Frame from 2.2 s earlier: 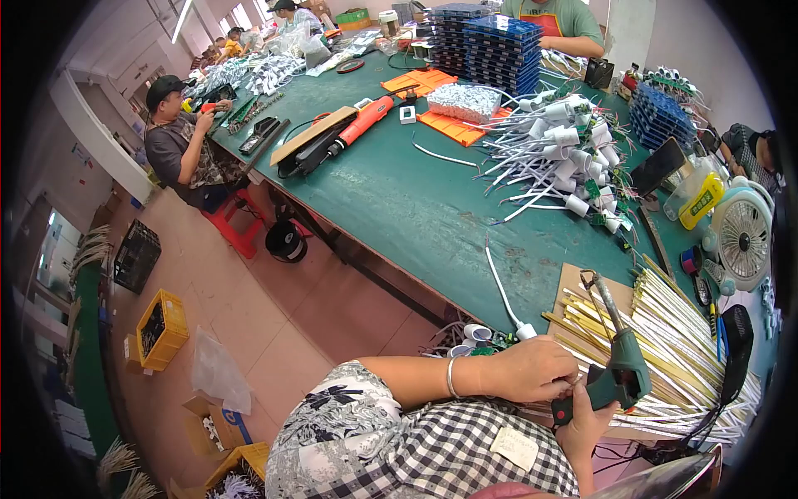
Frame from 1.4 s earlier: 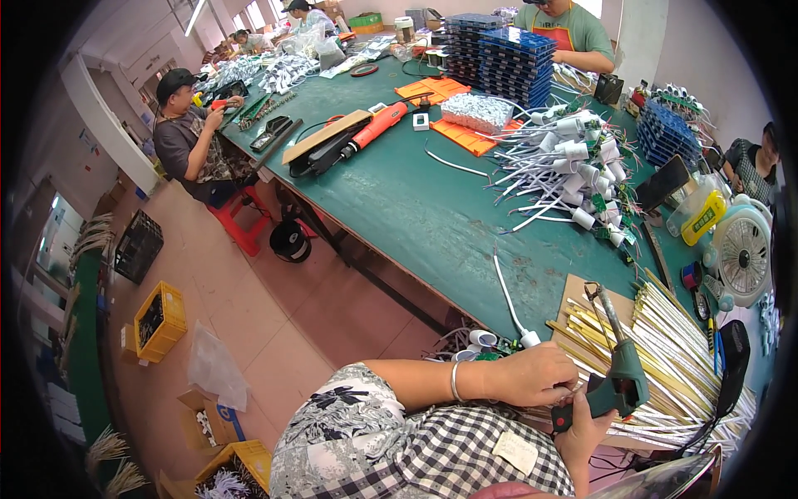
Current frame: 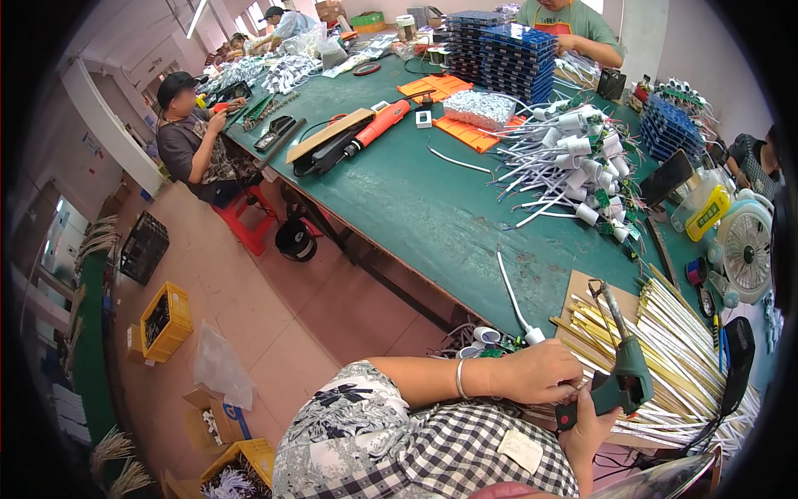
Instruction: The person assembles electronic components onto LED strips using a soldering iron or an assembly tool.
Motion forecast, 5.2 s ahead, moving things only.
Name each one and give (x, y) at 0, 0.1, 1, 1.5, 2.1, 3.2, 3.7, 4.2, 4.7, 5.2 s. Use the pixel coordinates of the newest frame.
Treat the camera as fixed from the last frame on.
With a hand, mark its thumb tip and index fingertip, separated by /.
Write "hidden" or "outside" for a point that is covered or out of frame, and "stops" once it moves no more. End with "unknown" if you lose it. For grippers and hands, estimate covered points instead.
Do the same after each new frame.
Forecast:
green soldering gun: (628, 371) (628, 370) (642, 382) (640, 382) (640, 382) (626, 443) (615, 447) (611, 454) (582, 458) (582, 452)
white lamp socket with cord and circuit board: (535, 337) (535, 337) (507, 301) (514, 304) (514, 304) (513, 305) (515, 304) (513, 311) (506, 294) (498, 291)
left hand: (569, 394)/(568, 386) (568, 395)/(569, 385) (546, 345)/(547, 342) (555, 352)/(553, 347) (556, 353)/(556, 348) (553, 357)/(552, 353) (552, 359)/(550, 356) (547, 358)/(547, 353) (538, 347)/(539, 346) (535, 339)/(534, 340)
right hand: (585, 389)/(596, 385) (583, 389)/(598, 384) (597, 396)/(619, 385) (597, 399)/(618, 383) (599, 399)/(622, 382) (599, 446)/(616, 430) (590, 443)/(608, 426) (580, 454)/(598, 437) (553, 464)/(567, 448) (551, 459)/(563, 444)

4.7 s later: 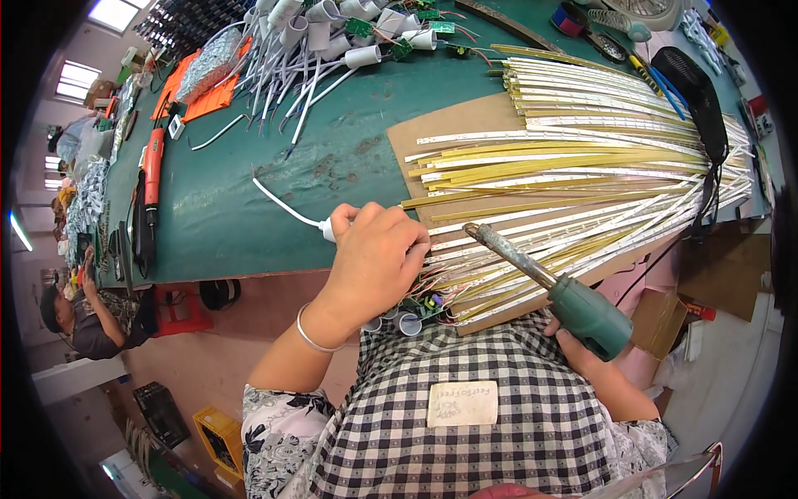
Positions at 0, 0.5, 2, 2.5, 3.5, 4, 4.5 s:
green soldering gun: (577, 308) (570, 307) (549, 303) (544, 305) (556, 310) (553, 308) (546, 306)
left hand: (418, 246)/(417, 246) (404, 243)/(404, 245) stops
right hand: (548, 332)/(550, 309) (540, 335)/(540, 314) (534, 329)/(525, 307) (531, 327)/(522, 305) (537, 333)/(530, 312) (537, 332)/(530, 309) (532, 330)/(524, 306)

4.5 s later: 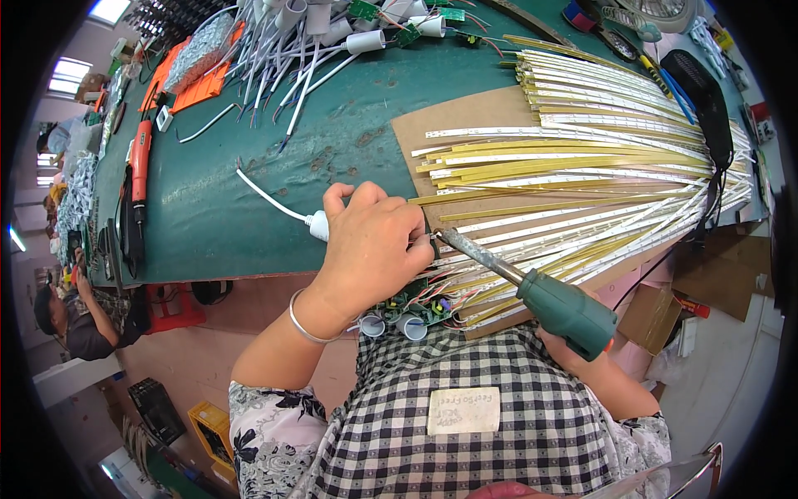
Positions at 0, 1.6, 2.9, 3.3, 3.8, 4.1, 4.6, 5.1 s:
green soldering gun: (555, 304) (564, 301) (552, 305) (549, 306) (562, 306) (561, 305) (615, 276) (606, 282)
right hand: (539, 328)/(533, 305) (540, 326)/(538, 305) (538, 328)/(532, 307) (537, 331)/(533, 306) (540, 331)/(536, 307) (540, 330)/(537, 307) (584, 309)/(592, 264) (576, 314)/(583, 268)

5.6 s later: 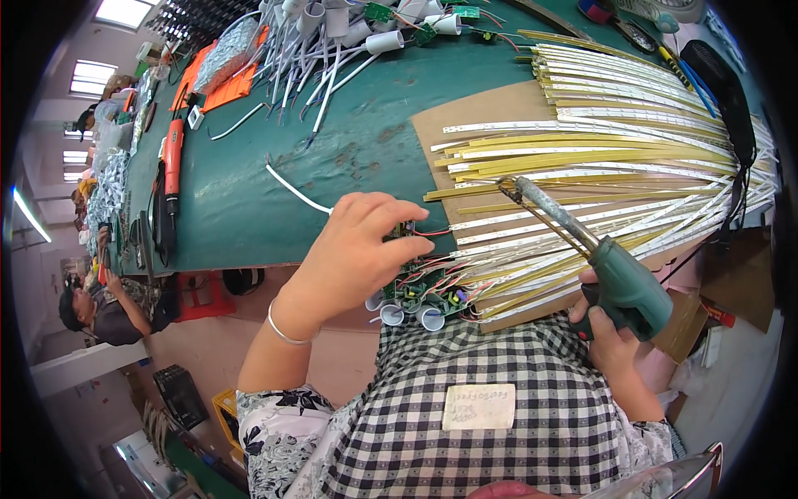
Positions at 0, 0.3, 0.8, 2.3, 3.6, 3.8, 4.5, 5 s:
green soldering gun: (621, 278) (624, 282) (615, 279) (571, 301) (609, 286) (613, 277) (630, 278) (626, 270)
white lamp socket with cord and circuit board: (384, 41) (384, 41) (384, 41) (384, 41) (384, 41) (384, 41) (370, 27) (363, 88)
left hand: (397, 253)/(416, 246) (402, 247)/(412, 240) (431, 230)/(430, 225) (436, 230)/(442, 229) (438, 231)/(443, 228) (442, 237)/(443, 227) (392, 53)/(394, 35) (393, 98)/(398, 77)
right hand: (590, 311)/(598, 265) (591, 315)/(600, 267) (587, 312)/(593, 266) (556, 331)/(553, 302) (574, 318)/(581, 275) (582, 310)/(592, 268) (598, 308)/(613, 266) (597, 302)/(608, 260)

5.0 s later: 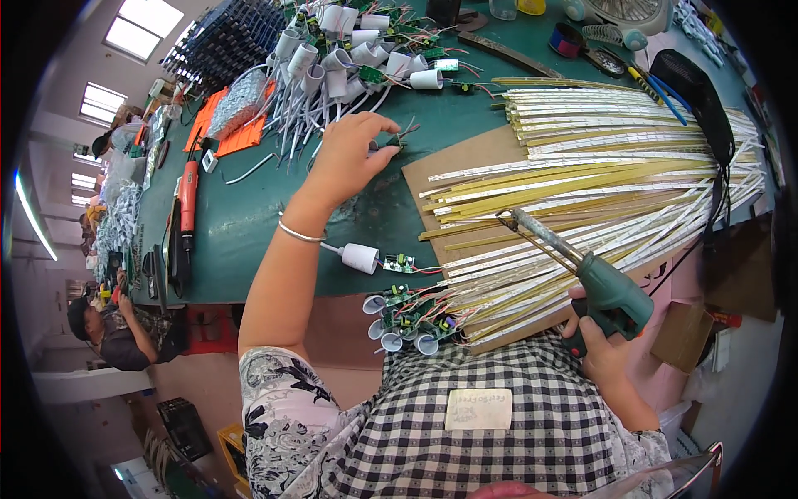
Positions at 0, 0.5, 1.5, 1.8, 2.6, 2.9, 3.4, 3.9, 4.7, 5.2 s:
green soldering gun: (606, 288) (604, 293) (581, 335) (573, 333) (569, 332) (567, 332) (570, 336) (564, 334) (603, 315) (608, 308)
white lamp socket with cord and circuit board: (362, 145) (373, 167) (399, 219) stops
left hand: (388, 151)/(392, 132) (409, 147)/(408, 143) (437, 286)/(443, 279) stops
right hand: (580, 320)/(588, 281) (580, 325)/(591, 284) (557, 356)/(556, 335) (558, 357)/(550, 335) (557, 359)/(548, 333) (553, 358)/(548, 330) (552, 354)/(550, 327) (551, 350)/(547, 330) (577, 347)/(580, 321) (580, 341)/(580, 303)

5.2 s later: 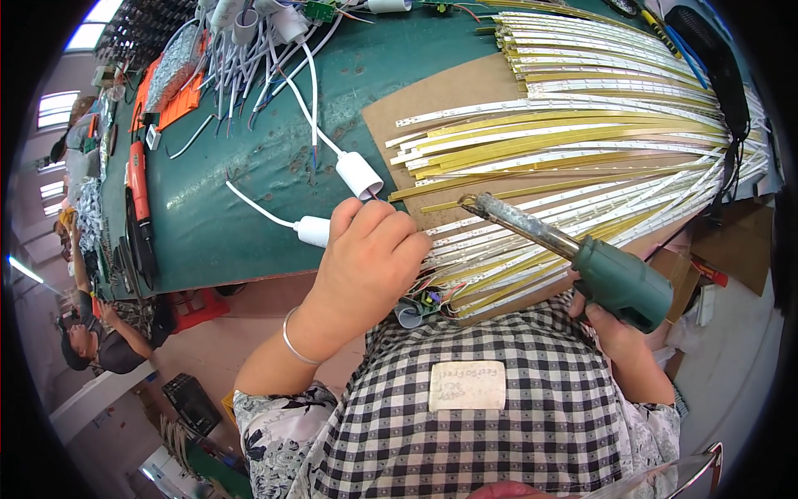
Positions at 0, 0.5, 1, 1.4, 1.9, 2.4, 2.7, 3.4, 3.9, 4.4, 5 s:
green soldering gun: (611, 276) (595, 291) (579, 294) (576, 297) (590, 293) (622, 263) (621, 262) (630, 257) (633, 256) (642, 245) (638, 242)
white lamp socket with cord and circuit board: (359, 175) (361, 172) (363, 171) (364, 170) (364, 170) (362, 171) (360, 172) (348, 225) hidden hidden (339, 276)
white lamp socket with cord and circuit board: (291, 24) (291, 24) (291, 24) (291, 24) (291, 24) (291, 24) (291, 24) (291, 24) (291, 24) (291, 24) (304, 85)
left hand: (410, 255)/(417, 247) (414, 254)/(422, 248) (414, 257)/(420, 249) (414, 259)/(420, 249) (415, 259)/(419, 250) (414, 259)/(419, 249) (414, 257)/(420, 247) (336, 240)/(354, 209) (418, 220)/(420, 209) (406, 228)/(416, 215) (268, 184)/(270, 162)
right hand: (579, 311)/(578, 264) (569, 321)/(577, 276) (566, 319)/(560, 294) (564, 318)/(557, 296) (567, 318)/(569, 285) (590, 302)/(591, 252) (590, 300)/(588, 254) (602, 293)/(606, 243) (604, 292)/(610, 240) (610, 283)/(615, 233) (608, 277)/(613, 230)

